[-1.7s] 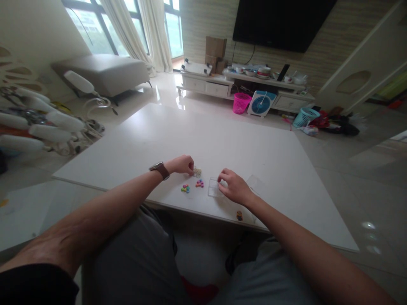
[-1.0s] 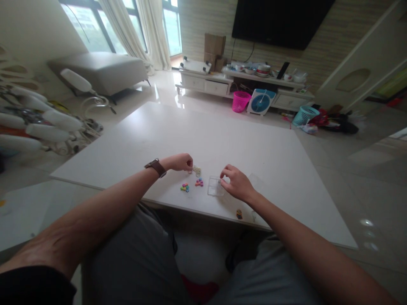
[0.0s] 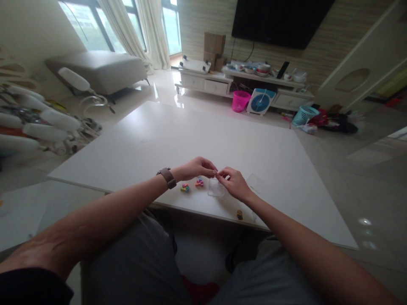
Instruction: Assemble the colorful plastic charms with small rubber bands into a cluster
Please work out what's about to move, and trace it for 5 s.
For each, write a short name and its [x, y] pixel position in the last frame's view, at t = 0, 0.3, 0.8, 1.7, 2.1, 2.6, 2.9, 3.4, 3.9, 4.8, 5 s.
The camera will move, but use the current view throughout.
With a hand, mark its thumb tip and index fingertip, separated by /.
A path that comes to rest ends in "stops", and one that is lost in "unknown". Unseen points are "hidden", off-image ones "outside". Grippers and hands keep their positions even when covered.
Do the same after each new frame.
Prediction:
small metallic ring: [216, 174] [216, 175] [215, 176] [216, 174] [217, 173] [218, 173] [218, 173] [220, 176] [220, 180] [221, 182] hidden
left hand: [218, 175]/[218, 174] [217, 178]/[218, 177] [214, 179]/[215, 178] [220, 176]/[216, 175] [220, 172]/[218, 172] [219, 174]/[219, 173] [218, 174]/[217, 172] [219, 172]/[216, 170] [215, 171]/[214, 170] [201, 166]/[202, 166] [196, 165]/[198, 165]
right hand: [216, 175]/[216, 178] [217, 176]/[216, 178] [216, 176]/[215, 184] [217, 175]/[216, 178] [218, 172]/[216, 175] [218, 172]/[220, 173] [218, 171]/[218, 171] [221, 175]/[221, 176] [222, 179]/[219, 180] [223, 184]/[220, 186] [224, 179]/[222, 181]

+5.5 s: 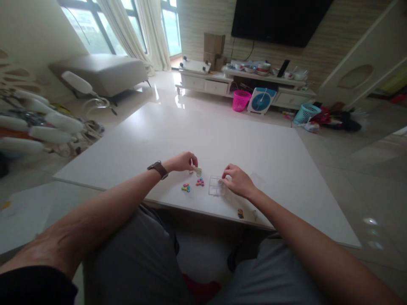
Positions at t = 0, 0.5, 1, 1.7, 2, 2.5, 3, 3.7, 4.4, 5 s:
small gold ring: [199, 171] [199, 170] [208, 171] [216, 175] [221, 177] [221, 179] [220, 180] [220, 180] hidden hidden
left hand: [195, 170]/[196, 168] [198, 172]/[199, 172] [209, 172]/[207, 172] [217, 178]/[215, 175] [213, 174]/[213, 172] [207, 171]/[210, 170] [206, 171]/[210, 171] [206, 171]/[209, 171] [199, 163]/[201, 163] [195, 165]/[197, 165]

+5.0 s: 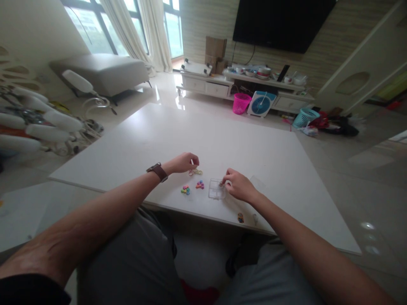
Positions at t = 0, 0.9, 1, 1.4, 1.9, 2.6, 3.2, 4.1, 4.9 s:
small pale gold ring: [200, 172] [200, 172] [200, 172] [200, 172] [198, 171] [199, 168] [215, 177] [220, 182] [220, 183]
left hand: [195, 167]/[197, 167] [192, 168]/[194, 167] [193, 168]/[195, 166] [199, 173]/[201, 171] [198, 173]/[199, 173] [198, 169]/[198, 170] [218, 180]/[215, 177] [206, 172]/[209, 172] [203, 171]/[207, 172]
right hand: [228, 184]/[222, 186] [227, 184]/[223, 184] [227, 183]/[223, 183] [226, 183]/[223, 184] [225, 184]/[222, 184] [224, 184]/[222, 185] [216, 178]/[217, 181] [221, 182]/[222, 183] [223, 184]/[220, 183]

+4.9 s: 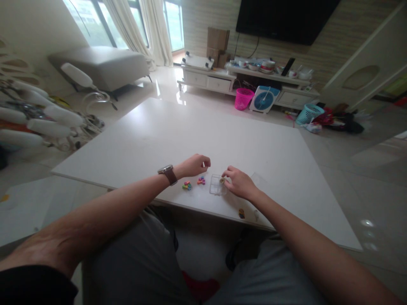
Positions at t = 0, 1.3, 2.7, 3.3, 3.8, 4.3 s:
right hand: [225, 181]/[223, 180] [224, 179]/[225, 179] [223, 195]/[218, 178] [221, 188]/[220, 175] [222, 186]/[220, 175] [223, 184]/[220, 177]

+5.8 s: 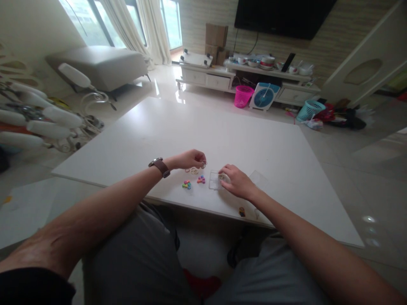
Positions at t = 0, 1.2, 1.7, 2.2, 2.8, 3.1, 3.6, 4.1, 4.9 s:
small silver rings: [205, 164] [214, 179] [216, 181] [215, 180] [214, 185] stops
left hand: [204, 166]/[204, 166] [212, 178]/[215, 181] [213, 182]/[216, 185] [213, 181]/[216, 183] [200, 167]/[204, 167] [192, 167]/[194, 165] [191, 170]/[191, 170] [192, 170]/[192, 171] [187, 168]/[186, 168]
right hand: [222, 180]/[218, 175] [224, 175]/[222, 174] [225, 176]/[223, 176] [224, 179]/[221, 178] [226, 180]/[223, 181] [228, 181]/[226, 182] [227, 182]/[224, 183] [224, 185]/[223, 186] [228, 186]/[226, 187]

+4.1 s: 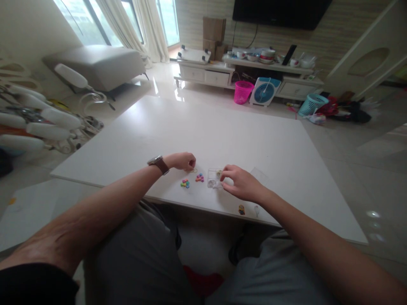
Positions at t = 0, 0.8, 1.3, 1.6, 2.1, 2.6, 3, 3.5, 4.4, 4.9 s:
small orange-gold rings: [192, 167] [187, 165] [190, 166] [211, 176] [212, 180] [212, 182] [212, 182] [212, 182] [212, 182] hidden
left hand: [191, 169]/[190, 170] [185, 166]/[185, 167] [189, 170]/[188, 168] [208, 178]/[208, 178] [212, 180]/[212, 181] [206, 173]/[208, 176] [206, 173]/[209, 176] [206, 172]/[209, 175] [204, 173]/[207, 176] [207, 183]/[216, 185]
right hand: [223, 183]/[221, 184] [226, 184]/[224, 185] [225, 184]/[223, 185] [226, 183]/[224, 184] [227, 182]/[225, 182] [221, 174]/[221, 174] [220, 170]/[220, 173] [216, 178]/[214, 179] [223, 175]/[218, 176] [226, 178]/[219, 178]

